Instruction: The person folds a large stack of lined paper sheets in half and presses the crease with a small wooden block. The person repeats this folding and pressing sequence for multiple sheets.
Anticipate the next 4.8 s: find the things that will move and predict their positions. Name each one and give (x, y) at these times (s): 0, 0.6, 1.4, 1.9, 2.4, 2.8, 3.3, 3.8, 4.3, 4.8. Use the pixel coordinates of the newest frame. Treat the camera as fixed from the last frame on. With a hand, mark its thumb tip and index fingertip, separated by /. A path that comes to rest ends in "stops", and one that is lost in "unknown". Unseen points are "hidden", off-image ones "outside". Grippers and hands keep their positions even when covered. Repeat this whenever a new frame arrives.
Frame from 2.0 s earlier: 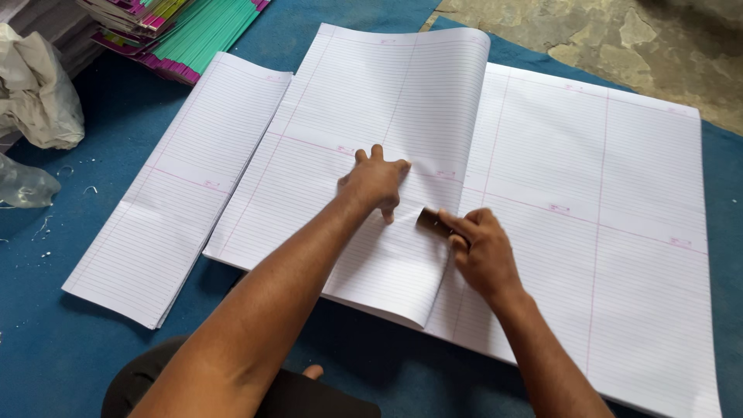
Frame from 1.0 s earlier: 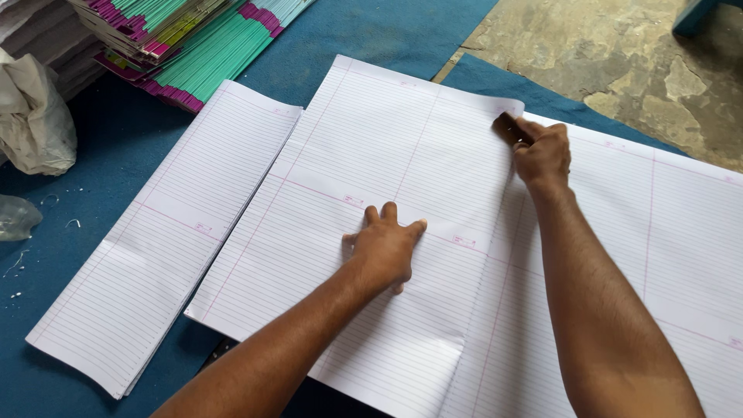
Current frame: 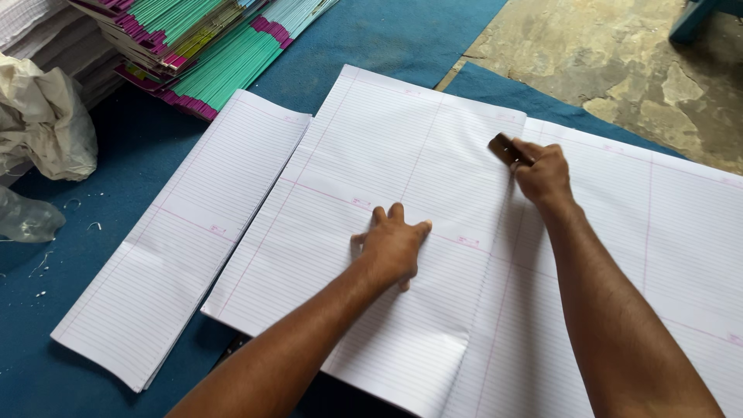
small wooden block: (509, 151) (469, 251) (448, 415) (575, 319) (606, 334) (631, 347) stops
folded bunch of lined sheets: (374, 221) (373, 227) (371, 232) (371, 234) (371, 232) (376, 226) (396, 238) (458, 265) (415, 258) (410, 250)
left hand: (405, 289)/(430, 227) (403, 290)/(430, 226) (404, 293)/(427, 231) (403, 295)/(423, 231) (407, 291)/(416, 232) (412, 288)/(408, 235) (358, 231)/(345, 210) (340, 229)/(338, 230) (344, 230)/(342, 225) (347, 225)/(346, 224)
right hand: (513, 169)/(516, 144) (481, 262)/(469, 238) outside/(439, 398) (577, 339)/(577, 309) (585, 311)/(590, 293) (478, 256)/(502, 254) (511, 263)/(508, 268) (575, 296)/(574, 296) (504, 293)/(491, 258) (436, 268)/(480, 227)

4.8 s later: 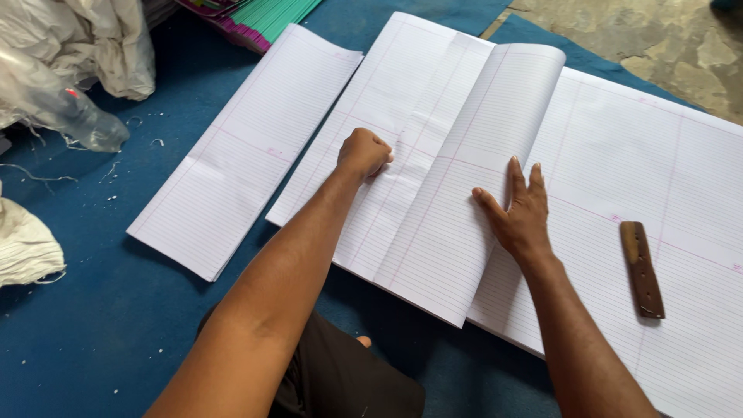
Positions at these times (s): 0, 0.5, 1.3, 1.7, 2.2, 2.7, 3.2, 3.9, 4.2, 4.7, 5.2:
small wooden block: (641, 269) (641, 269) (641, 269) (641, 269) (641, 269) (641, 269) (633, 293) (530, 199) (457, 214) (480, 173) (508, 104)
left hand: (390, 156)/(388, 156) (395, 160)/(387, 157) (389, 158)/(388, 155) (391, 159)/(387, 159) (400, 154)/(405, 150) (419, 208)/(409, 171) (420, 205)/(440, 143) (421, 204)/(441, 142) (420, 206)/(440, 142) stops
right hand: (473, 192)/(514, 161) (433, 182)/(472, 152) (425, 186)/(466, 156) (425, 185)/(465, 157) (427, 186)/(466, 155) (447, 189)/(468, 162) (595, 246)/(623, 238) (540, 218)/(535, 195) (468, 231)/(462, 204) (488, 191)/(487, 167) (518, 123)/(521, 100)

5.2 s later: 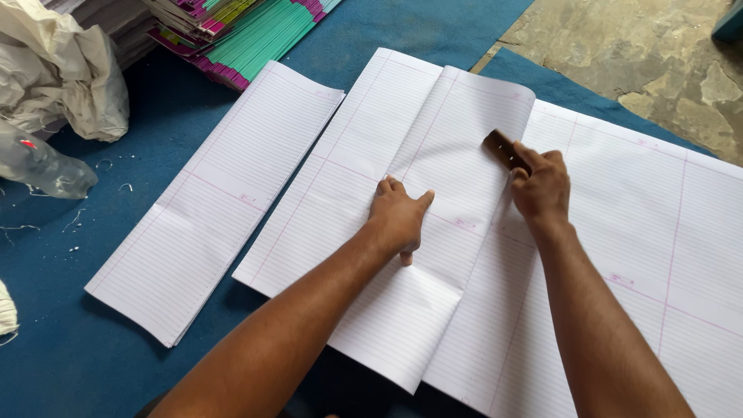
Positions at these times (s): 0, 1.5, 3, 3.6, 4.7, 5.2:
small wooden block: (506, 152) (499, 170) (423, 388) (569, 333) outside outside
folded bunch of lined sheets: (437, 223) (435, 225) (439, 229) (428, 225) (412, 226) (419, 219)
left hand: (403, 263)/(430, 190) (401, 264)/(429, 189) (409, 264)/(419, 195) (404, 252)/(417, 212) (454, 287)/(444, 228) (447, 259)/(447, 216)
right hand: (517, 170)/(521, 145) (509, 189)/(510, 161) (447, 395)/(420, 366) (566, 353)/(573, 322) outside outside

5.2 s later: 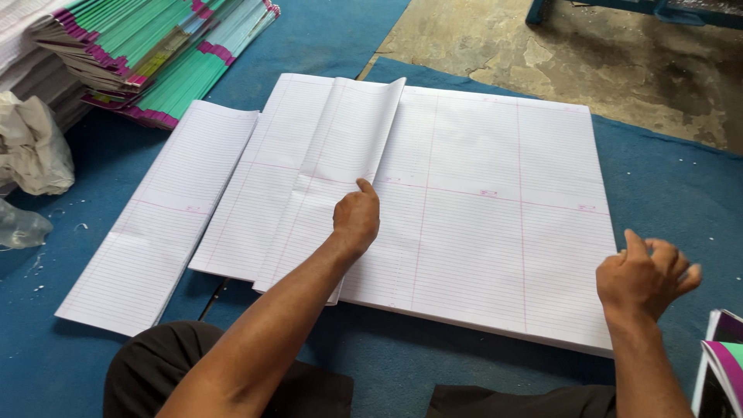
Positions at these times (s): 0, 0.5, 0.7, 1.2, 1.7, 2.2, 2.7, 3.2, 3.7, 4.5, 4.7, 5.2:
folded bunch of lined sheets: (334, 186) (395, 186) (413, 174) (393, 190) (386, 192) (300, 186) (198, 191) (180, 207) (181, 210) (180, 213) (168, 207) (168, 207)
left hand: (363, 212)/(356, 180) (406, 173)/(397, 159) (412, 153)/(409, 140) (359, 184)/(363, 181) (354, 196)/(334, 182) (263, 176)/(249, 152) (149, 196)/(143, 177) (124, 217)/(120, 203) (129, 221)/(110, 209) (144, 202)/(135, 184) (216, 203)/(217, 187) (303, 270)/(294, 222)
right hand: (622, 260)/(627, 244) (472, 220)/(479, 221) (453, 204)/(454, 219) (424, 219)/(428, 230) (400, 223)/(422, 215) (299, 218)/(310, 213) (188, 229)/(205, 220) (161, 249)/(185, 239) (152, 254)/(179, 258) (173, 220)/(192, 206) (245, 233)/(253, 214) (382, 272)/(391, 254)

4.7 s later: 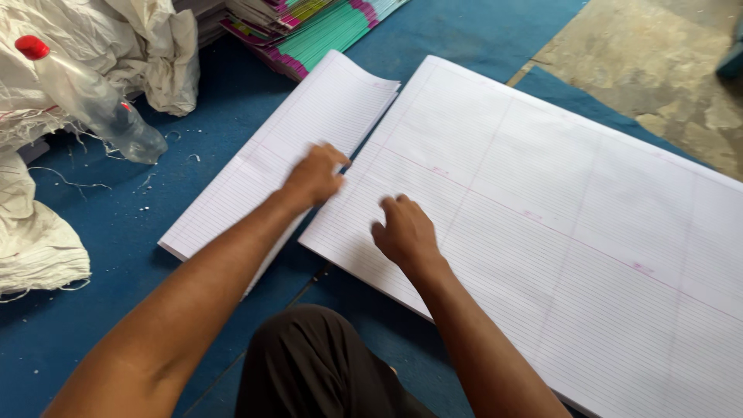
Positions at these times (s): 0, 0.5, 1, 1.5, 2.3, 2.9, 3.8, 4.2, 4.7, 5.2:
bunch of large lined sheets: (563, 235) (563, 235) (563, 235) (563, 235) (539, 230) (541, 230) (545, 229) (546, 227) (527, 221) (526, 222)
left hand: (345, 180)/(348, 163) (419, 279)/(416, 224) (427, 258)/(445, 230) (514, 302)/(529, 281) outside/(742, 404) outside (702, 268)/(705, 286) (689, 245)/(698, 263) outside/(719, 256) outside/(723, 257)
right hand: (374, 224)/(384, 205) (504, 309)/(516, 291) (686, 396)/(697, 387) outside outside outside outside outside outside outside

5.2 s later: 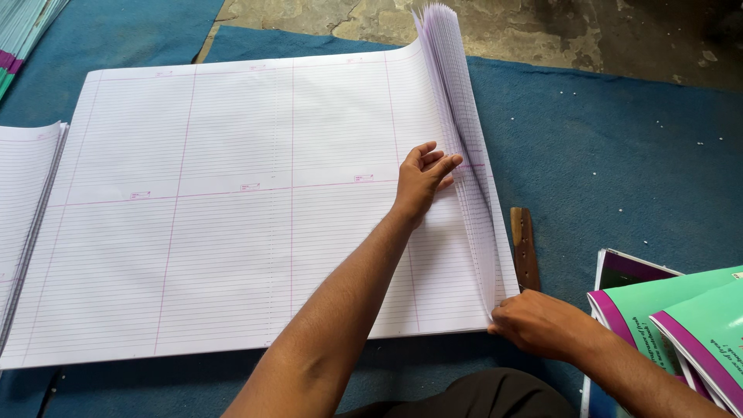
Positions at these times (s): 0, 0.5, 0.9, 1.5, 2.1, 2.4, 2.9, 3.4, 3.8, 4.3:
left hand: (457, 157)/(434, 144) (459, 161)/(434, 140) (452, 172)/(456, 149) (467, 167)/(453, 152) (452, 173)/(459, 153) (473, 169)/(456, 154) (470, 171)/(455, 155) (456, 175)/(463, 156) (473, 168)/(462, 159) (461, 169)/(456, 178)

